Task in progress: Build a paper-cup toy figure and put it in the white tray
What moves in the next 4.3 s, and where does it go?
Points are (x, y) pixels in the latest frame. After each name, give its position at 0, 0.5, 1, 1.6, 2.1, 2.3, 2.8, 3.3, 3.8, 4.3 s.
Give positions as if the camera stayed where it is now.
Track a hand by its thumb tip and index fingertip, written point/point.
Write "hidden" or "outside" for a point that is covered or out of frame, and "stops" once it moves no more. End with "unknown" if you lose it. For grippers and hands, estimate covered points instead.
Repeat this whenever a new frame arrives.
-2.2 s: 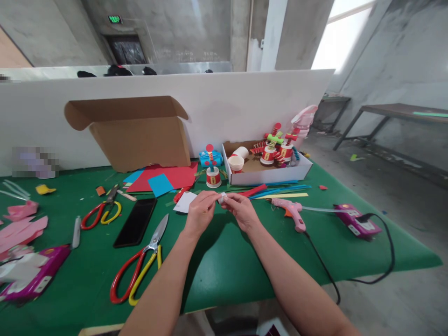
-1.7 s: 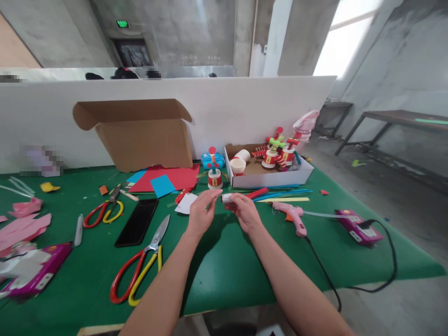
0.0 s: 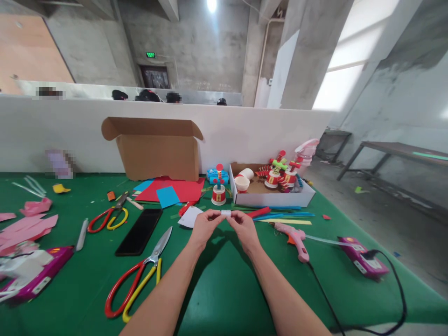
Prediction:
small white paper tube: (226, 214) (221, 210) (216, 208) (219, 210) (222, 212) (219, 212) (212, 207) (213, 208) (210, 206) (211, 204)
red paper strip: (260, 213) (260, 213) (260, 213) (260, 213) (260, 213) (260, 213) (260, 213) (260, 213) (260, 213) (249, 209)
left hand: (227, 215)/(224, 215) (221, 210)/(219, 212) (215, 209)/(213, 211) (218, 209)/(216, 211) (222, 212)/(220, 214) (219, 210)/(217, 213) (212, 206)/(209, 209) stops
right hand: (226, 216)/(226, 217) (231, 210)/(232, 212) (234, 209)/(234, 215) (232, 211)/(231, 216) (227, 216)/(225, 215) (231, 213)/(231, 217) (239, 207)/(238, 215) (223, 216)/(229, 231) (228, 222)/(226, 223) (244, 217)/(237, 215)

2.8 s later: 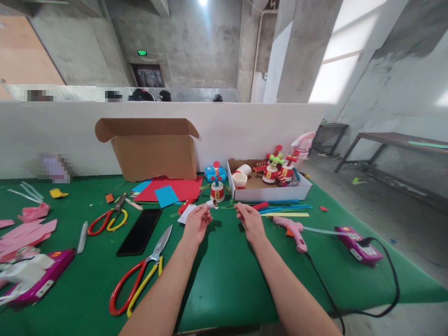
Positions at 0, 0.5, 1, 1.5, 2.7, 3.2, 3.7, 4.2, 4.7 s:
small white paper tube: (211, 203) (211, 205) (208, 203) (209, 201) (227, 209) stops
red paper strip: (260, 206) (260, 206) (260, 206) (246, 204) (227, 195) (229, 205) (230, 215) (234, 224) (234, 224)
left hand: (210, 203)/(208, 206) (210, 204)/(208, 207) (207, 203)/(204, 206) (208, 202)/(207, 205) (224, 211)/(224, 211) (225, 213)/(224, 213) (220, 209)/(218, 211) (220, 209)/(218, 209) (225, 212)/(221, 213)
right hand: (237, 203)/(237, 210) (222, 212)/(228, 226) (227, 217)/(225, 219) (242, 212)/(236, 211) (233, 206)/(227, 206) (227, 211)/(225, 206) (232, 212)/(231, 212) (228, 209)/(227, 210) (225, 210)/(226, 215)

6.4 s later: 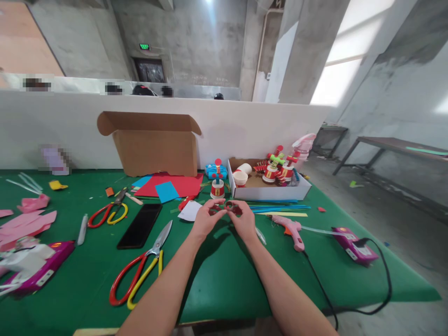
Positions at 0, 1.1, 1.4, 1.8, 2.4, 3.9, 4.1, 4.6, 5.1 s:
small white paper tube: (229, 205) (230, 206) (228, 208) (227, 208) (222, 208) (230, 205) (230, 203) (236, 201) (247, 195)
large red and yellow scissors: (143, 263) (143, 263) (143, 263) (143, 263) (143, 263) (143, 263) (154, 264) (206, 236) (231, 222)
left hand: (226, 209)/(225, 201) (224, 206)/(223, 203) (226, 207)/(227, 205) (227, 209)/(229, 208) (217, 206)/(223, 205) (186, 225)/(188, 229) (150, 261)/(148, 258) (195, 236)/(195, 223) (218, 225)/(222, 215)
right hand: (228, 210)/(228, 203) (228, 207)/(231, 203) (226, 211)/(226, 205) (227, 213)/(224, 205) (229, 204)/(227, 208) (230, 205)/(230, 207) (229, 205)/(230, 204) (237, 200)/(237, 202) (247, 196)/(245, 196)

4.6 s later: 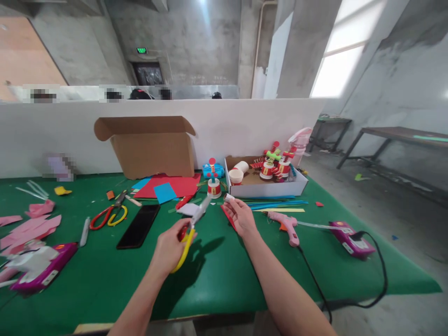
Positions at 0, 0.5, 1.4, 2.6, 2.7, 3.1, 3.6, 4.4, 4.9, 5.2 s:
small white paper tube: (229, 199) (239, 192) (237, 193) (238, 193) (238, 193) (239, 193) (238, 193) (232, 195) stops
large red and yellow scissors: (189, 233) (214, 219) (214, 221) (214, 223) (214, 223) (214, 223) (214, 222) (211, 222) (205, 216) (199, 217)
left hand: (189, 234)/(189, 222) (212, 223)/(217, 213) (214, 225)/(217, 216) (219, 226)/(220, 223) (219, 225)/(220, 224) (219, 225)/(220, 222) (217, 226)/(219, 218) (212, 223)/(215, 219) (210, 218)/(210, 210) (202, 218)/(201, 210)
right hand: (229, 198)/(230, 199) (239, 193)/(238, 193) (236, 194)/(235, 193) (237, 195)/(236, 193) (237, 195)/(236, 193) (237, 194)/(236, 193) (236, 194)/(236, 193) (230, 197)/(229, 194) (235, 194)/(235, 196) (237, 193)/(233, 196)

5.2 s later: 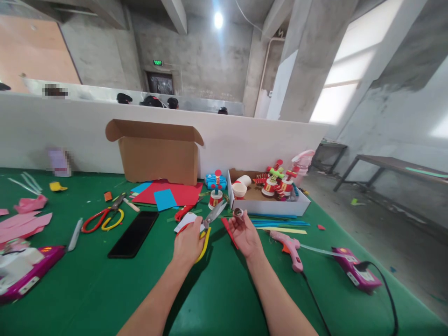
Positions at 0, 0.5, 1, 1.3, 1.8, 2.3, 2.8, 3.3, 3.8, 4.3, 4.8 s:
small white paper tube: (239, 213) (237, 214) (238, 218) (240, 217) (240, 217) (237, 220) (231, 217) (225, 219) (219, 212) (223, 218) (224, 219)
large red and yellow scissors: (204, 231) (187, 260) (181, 240) (171, 241) stops
left hand: (203, 231)/(203, 222) (183, 260)/(186, 259) (178, 238)/(181, 234) (203, 213)/(204, 218) (213, 215)/(213, 218) outside (217, 212)/(218, 212) (223, 224)/(225, 215) (219, 214)/(216, 216) (225, 219)/(221, 222) (225, 221)/(222, 223)
right hand: (242, 208)/(238, 212) (240, 209)/(241, 212) (241, 208)/(239, 215) (243, 207)/(240, 215) (243, 209)/(240, 215) (238, 209)/(236, 217) (228, 216)/(229, 212) (224, 228)/(223, 219) (229, 216)/(227, 215) (225, 221)/(225, 225) (223, 221)/(224, 222)

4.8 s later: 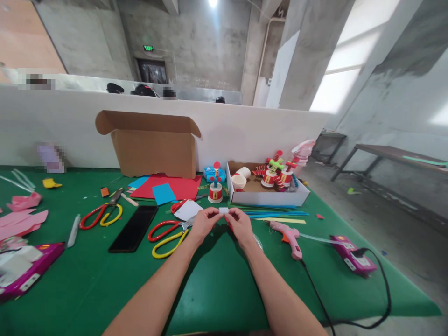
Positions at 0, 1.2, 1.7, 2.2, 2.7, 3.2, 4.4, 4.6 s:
small white paper tube: (224, 211) (204, 199) (214, 204) (222, 211) (222, 210) (226, 210) (221, 211) (220, 212)
large red and yellow scissors: (173, 234) (173, 234) (173, 234) (173, 234) (173, 234) (176, 234) (210, 207) (211, 207)
left hand: (225, 213)/(222, 215) (204, 201)/(200, 205) (213, 206)/(211, 209) (219, 212)/(219, 215) (220, 208)/(218, 215) (170, 236)/(174, 229) (221, 210)/(212, 199) (222, 213)/(213, 200)
right hand: (223, 213)/(225, 214) (211, 228)/(208, 229) (224, 211)/(225, 213) (224, 213)/(225, 217) (220, 215)/(222, 204) (222, 212)/(224, 207) (231, 205)/(230, 212) (223, 211)/(221, 214)

